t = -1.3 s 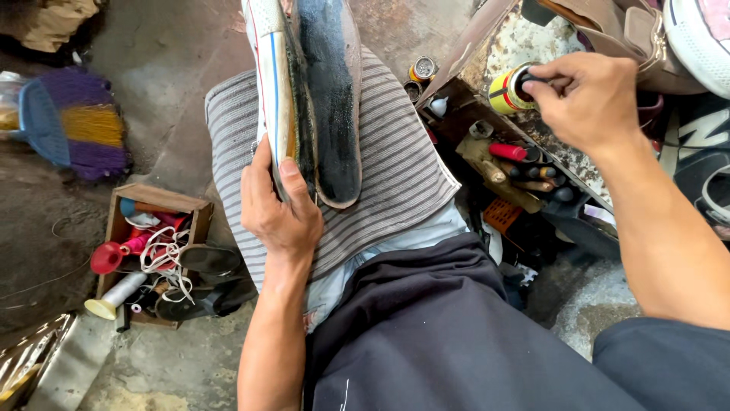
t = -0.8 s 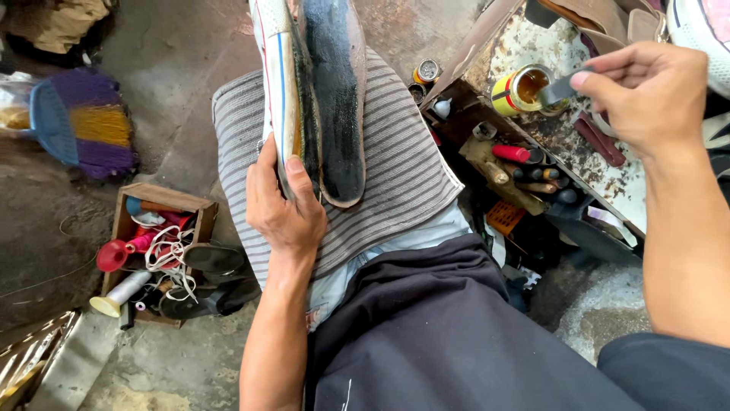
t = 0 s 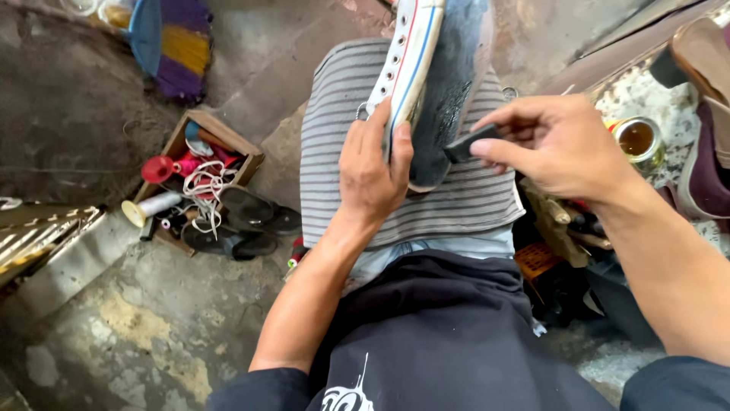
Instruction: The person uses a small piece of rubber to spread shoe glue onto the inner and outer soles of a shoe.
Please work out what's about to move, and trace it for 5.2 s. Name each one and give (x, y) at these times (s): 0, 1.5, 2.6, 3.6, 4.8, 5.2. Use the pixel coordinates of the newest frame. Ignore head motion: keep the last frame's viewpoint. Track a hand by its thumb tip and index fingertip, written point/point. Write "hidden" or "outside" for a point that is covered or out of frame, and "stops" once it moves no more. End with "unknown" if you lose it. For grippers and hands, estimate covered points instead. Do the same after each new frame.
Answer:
white sneaker with peeled-open sole: (433, 78) (420, 104) (415, 104) (416, 105) (420, 102) (429, 92)
small dark rubber strip: (470, 144) (440, 166) (452, 160) (447, 167) (456, 148) (681, 124)
right hand: (476, 153)/(473, 134) (444, 168)/(447, 163) (481, 172)/(460, 173) (471, 182)/(452, 179) (480, 156)/(471, 160) (696, 124)/(717, 105)

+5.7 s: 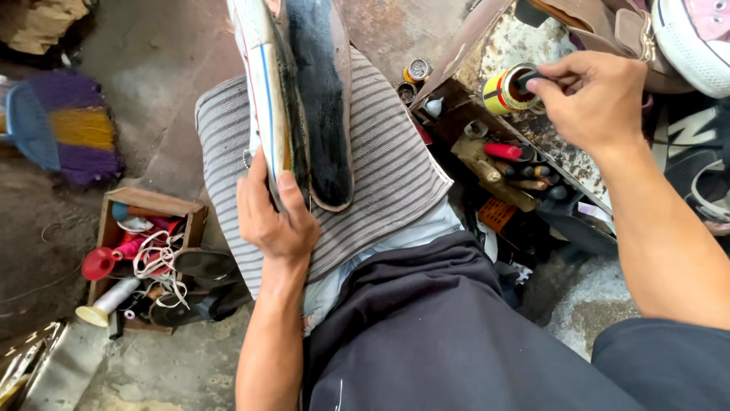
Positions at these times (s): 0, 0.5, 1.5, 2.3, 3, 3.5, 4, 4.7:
white sneaker with peeled-open sole: (294, 97) (299, 95) (303, 108) (280, 114) (278, 113) (275, 116) (263, 124) (262, 125)
small dark rubber strip: (528, 82) (521, 81) (518, 90) (323, 147) (308, 131) (317, 136) (318, 111) (313, 138)
left hand: (283, 179)/(262, 152) (296, 191)/(268, 162) (293, 186)/(269, 159) (293, 185)/(263, 159) (293, 185)/(264, 161) (292, 185)/(263, 163) (281, 193)/(252, 163) (280, 193)/(252, 163)
right hand: (532, 76)/(538, 64) (523, 78)/(527, 69) (536, 80)/(533, 63) (326, 148)/(322, 135) (320, 121)/(319, 134) (332, 119)/(338, 137) (332, 129)/(345, 134) (322, 154)/(328, 153)

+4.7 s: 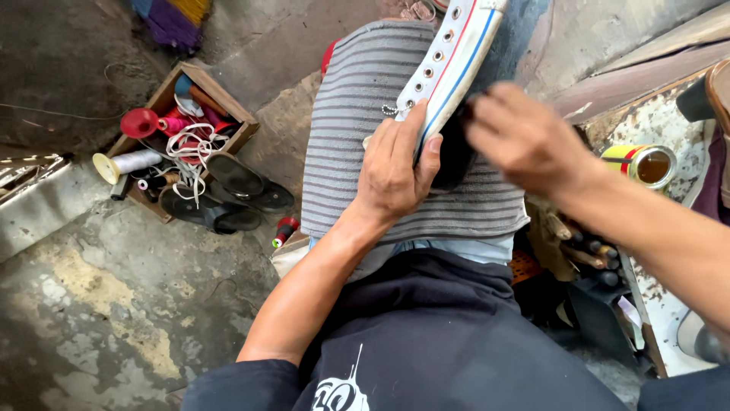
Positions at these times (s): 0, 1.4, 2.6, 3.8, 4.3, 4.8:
white sneaker with peeled-open sole: (470, 69) (495, 67) (519, 81) (510, 93) (491, 88) (491, 89)
small dark rubber strip: (469, 108) (484, 137) (680, 159) (633, 98) (521, 53) (527, 52)
left hand: (439, 140)/(428, 98) (446, 141)/(437, 100) (475, 139)/(465, 94) (468, 146)/(457, 107) (455, 145)/(445, 107) (446, 144)/(438, 108)
right hand: (472, 127)/(469, 130) (537, 141)/(508, 137) (680, 160)/(692, 152) (651, 90)/(655, 85) (534, 41)/(521, 47) (561, 52)/(520, 46)

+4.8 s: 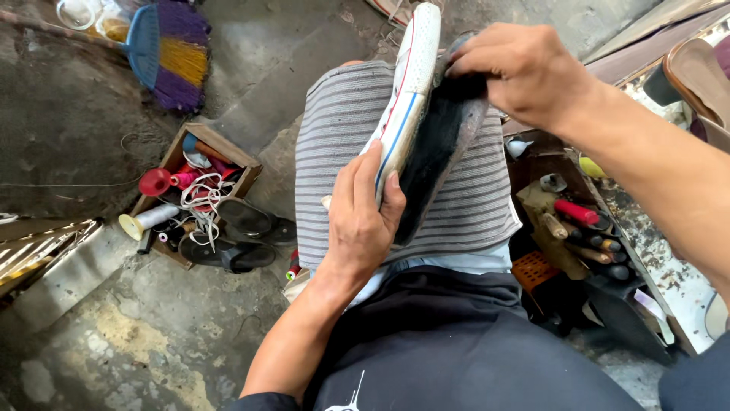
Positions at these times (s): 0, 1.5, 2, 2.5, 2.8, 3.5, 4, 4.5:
white sneaker with peeled-open sole: (420, 123) (414, 125) (423, 116) (441, 145) (460, 144) (441, 159) (405, 191) (388, 120)
small dark rubber strip: (459, 80) hidden (533, 5) (537, 26) (603, 30) outside hidden hidden
left hand: (391, 177)/(377, 147) (397, 178)/(379, 149) (420, 130)/(377, 72) (500, 80)/(446, 48) (505, 152)/(452, 66) (423, 276)/(410, 129) (415, 261)/(379, 141) (367, 143)/(319, 38)
right hand: (489, 75)/(450, 76) (471, 48)/(474, 77) (530, 30)/outside (505, 66)/(537, 18) (545, 93)/(625, 35) (550, 73)/outside (609, 63)/(608, 52) unknown

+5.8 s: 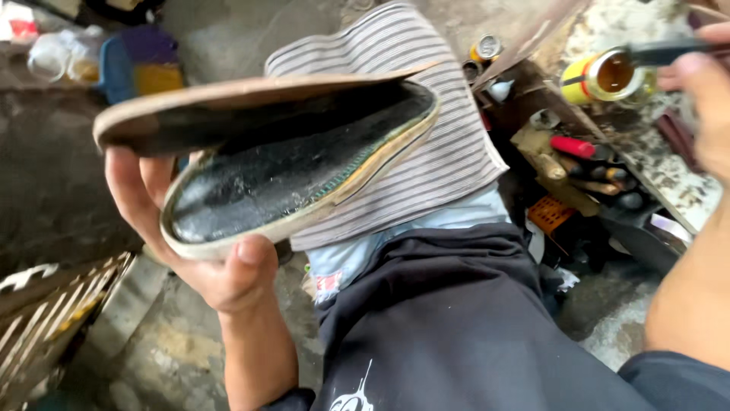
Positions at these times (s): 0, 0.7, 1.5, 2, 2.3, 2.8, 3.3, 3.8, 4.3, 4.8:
white sneaker with peeled-open sole: (279, 154) (335, 163) (338, 165) (335, 172) (329, 173) (327, 171) (323, 172) (329, 166) stops
small dark rubber strip: (662, 53) (617, 70) (642, 95) (455, 118) (417, 131) (425, 103) (463, 86) (423, 100) (420, 99) (418, 108)
left hand: (255, 240)/(112, 151) (331, 235)/(221, 188) (341, 228)/(227, 176) (350, 240)/(242, 211) (344, 246)/(236, 221) (344, 241)/(235, 215) (333, 240)/(224, 219) (335, 241)/(227, 222) (329, 239)/(221, 219) (344, 242)/(236, 223)
right hand: (690, 56)/(693, 37) (614, 69)/(621, 59) (661, 79)/(684, 67) (463, 116)/(458, 93) (421, 131)/(418, 110) (420, 108)/(422, 92) (458, 88)/(468, 68) (427, 116)/(431, 110) (426, 115)/(430, 109) (427, 121)/(430, 111)

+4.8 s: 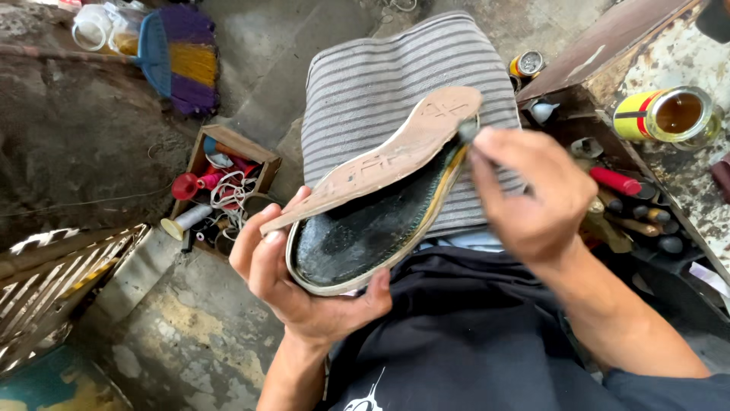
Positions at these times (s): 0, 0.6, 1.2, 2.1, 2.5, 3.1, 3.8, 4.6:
white sneaker with peeled-open sole: (376, 192) (400, 213) (422, 222) (420, 219) (444, 190) stops
small dark rubber strip: (469, 131) (481, 179) (485, 210) outside (692, 112) (716, 128) (575, 205) (540, 146)
left hand: (379, 264)/(279, 238) (414, 285)/(328, 267) (443, 291)/(366, 281) (433, 291)/(364, 262) (458, 279)/(394, 275) (462, 265)/(403, 257) (471, 268)/(427, 261) (464, 269)/(420, 266)
right hand: (476, 146)/(482, 136) (484, 190)/(491, 190) (512, 216)/(511, 204) outside (693, 110)/(707, 97) outside (575, 229)/(582, 183) (544, 157)/(545, 133)

